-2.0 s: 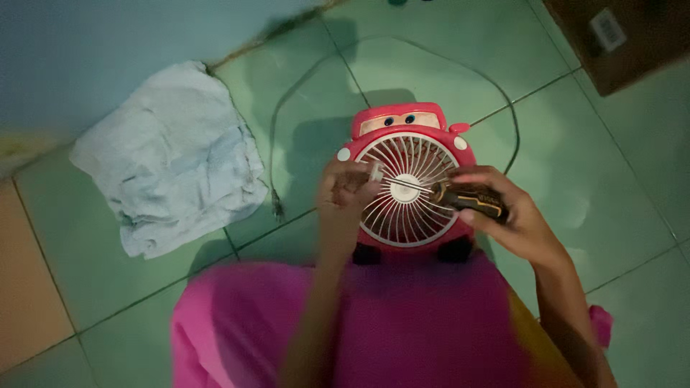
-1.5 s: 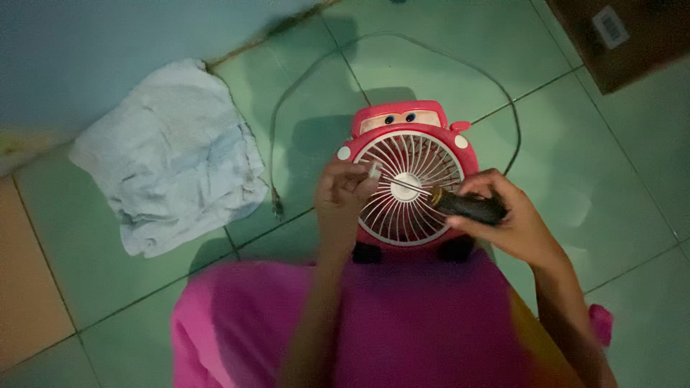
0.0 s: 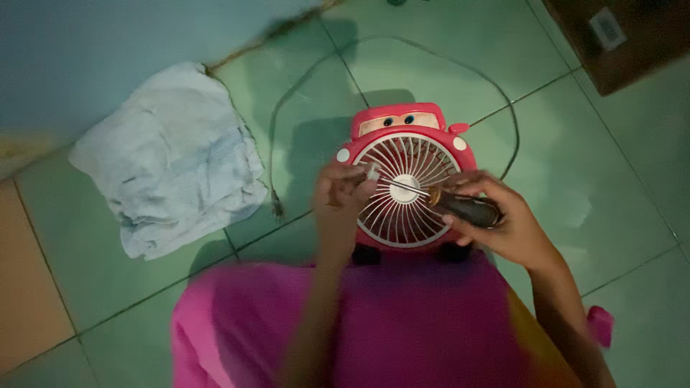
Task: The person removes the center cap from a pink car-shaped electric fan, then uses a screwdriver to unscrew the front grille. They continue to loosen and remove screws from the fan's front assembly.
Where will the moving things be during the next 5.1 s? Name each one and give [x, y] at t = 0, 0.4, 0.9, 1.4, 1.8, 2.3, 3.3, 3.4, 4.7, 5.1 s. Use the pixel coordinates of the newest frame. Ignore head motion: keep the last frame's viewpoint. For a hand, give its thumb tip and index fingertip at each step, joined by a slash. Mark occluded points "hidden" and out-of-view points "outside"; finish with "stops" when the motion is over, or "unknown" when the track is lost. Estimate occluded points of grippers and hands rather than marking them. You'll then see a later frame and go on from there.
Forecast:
small white plastic fan part: [372, 172] [366, 171] [369, 171] [366, 170] [363, 171] [358, 169] [364, 178] [361, 177] [356, 194] [352, 195]
left hand: [370, 184]/[357, 172] [365, 183]/[352, 172] [367, 183]/[353, 175] [362, 181]/[351, 173] [360, 182]/[351, 174] [354, 180]/[343, 174] [366, 191]/[354, 175] [362, 189]/[348, 174] [342, 192]/[353, 179] [340, 193]/[349, 180]
right hand: [449, 220]/[452, 196] [468, 206]/[451, 193] [458, 228]/[461, 195] [461, 225]/[470, 184] [462, 200]/[448, 208] [456, 218]/[454, 190] [474, 211]/[461, 196] [470, 218]/[460, 197] [463, 222]/[478, 195] [464, 211]/[457, 192]

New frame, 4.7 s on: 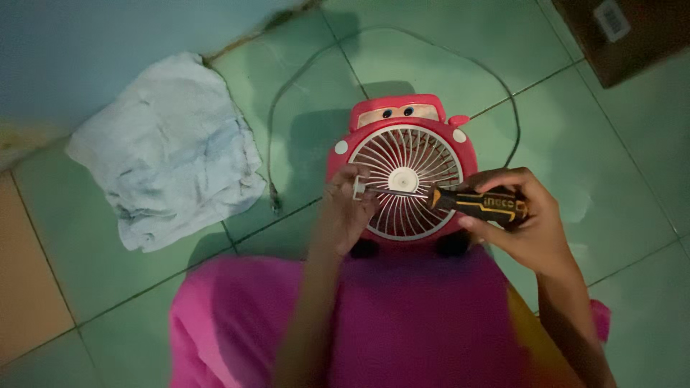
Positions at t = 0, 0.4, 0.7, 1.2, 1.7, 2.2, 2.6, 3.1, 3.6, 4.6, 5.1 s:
black and orange screwdriver: [452, 200] [443, 197] [445, 205] [448, 199] [455, 206] [452, 214] [457, 209] [454, 214] [455, 213] [477, 214] [472, 204]
small white plastic fan part: [359, 188] [355, 188] [358, 196] [362, 193] [363, 196] [367, 196] [371, 201] [369, 201] [373, 198] [396, 194] [397, 179]
left hand: [345, 185]/[356, 172] [343, 187]/[352, 173] [343, 191]/[357, 178] [352, 191]/[362, 177] [354, 186]/[368, 178] [359, 192]/[367, 176] [359, 198]/[368, 180] [359, 197]/[367, 184] [365, 193]/[372, 183] [386, 193]/[394, 181] [384, 181]/[385, 176]
right hand: [468, 218]/[483, 190] [469, 207]/[462, 187] [464, 229]/[466, 194] [489, 196]/[474, 189] [475, 232]/[479, 194] [475, 245]/[466, 219] [479, 231]/[477, 198] [477, 226]/[463, 204] [488, 206]/[477, 211] [490, 224]/[480, 205] [490, 213]/[480, 212]

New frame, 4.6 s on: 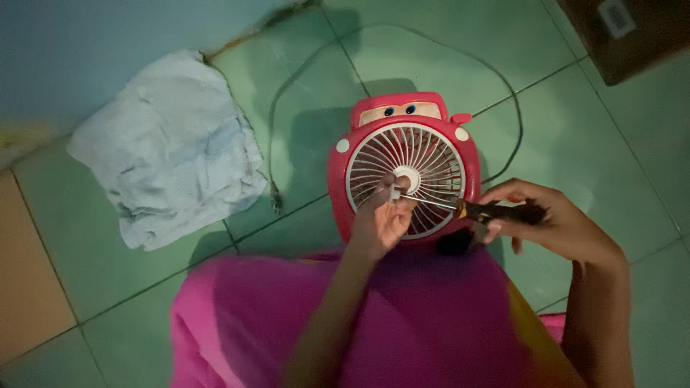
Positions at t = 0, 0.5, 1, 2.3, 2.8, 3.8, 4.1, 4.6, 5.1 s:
black and orange screwdriver: [475, 211] [471, 202] [471, 200] [460, 196] [467, 200] [449, 198] [446, 198] [444, 201] [451, 201]
small white plastic fan part: [395, 193] [396, 178] [395, 176] [383, 172] [396, 175] [382, 171] [379, 170] [380, 167] [386, 168]
left hand: [385, 192]/[393, 179] [383, 180]/[384, 175] [391, 180]/[389, 172] [371, 171]/[377, 175] [385, 175]/[386, 178] [373, 176]/[368, 164] [369, 168]/[369, 160] [373, 171]/[369, 166] [381, 170]/[376, 167]
right hand: [489, 222]/[479, 203] [489, 211]/[479, 209] [482, 220]/[482, 201] [471, 214]/[482, 188] [473, 224]/[486, 195] [465, 221]/[480, 189] [463, 230]/[469, 195] [452, 221]/[454, 194] [458, 225]/[463, 199]

